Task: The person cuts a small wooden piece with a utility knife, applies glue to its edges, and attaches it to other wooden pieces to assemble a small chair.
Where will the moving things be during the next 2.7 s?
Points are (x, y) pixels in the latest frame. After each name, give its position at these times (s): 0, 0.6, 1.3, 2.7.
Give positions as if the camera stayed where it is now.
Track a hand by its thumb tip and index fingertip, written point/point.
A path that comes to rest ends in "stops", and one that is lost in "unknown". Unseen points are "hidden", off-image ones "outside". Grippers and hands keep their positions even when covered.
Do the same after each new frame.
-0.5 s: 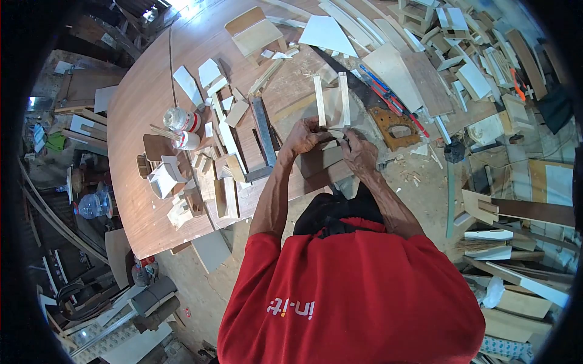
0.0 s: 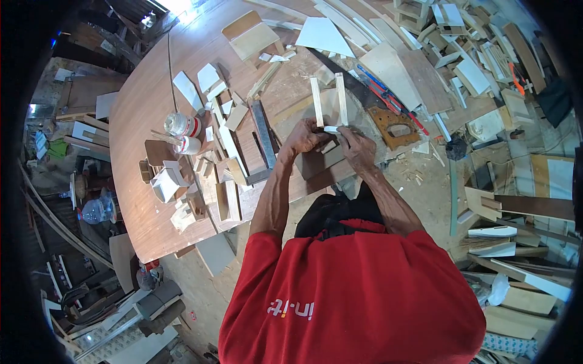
left hand: (331, 137)/(332, 132) (324, 133)/(328, 127) (326, 132)/(330, 128) (331, 151)/(327, 140)

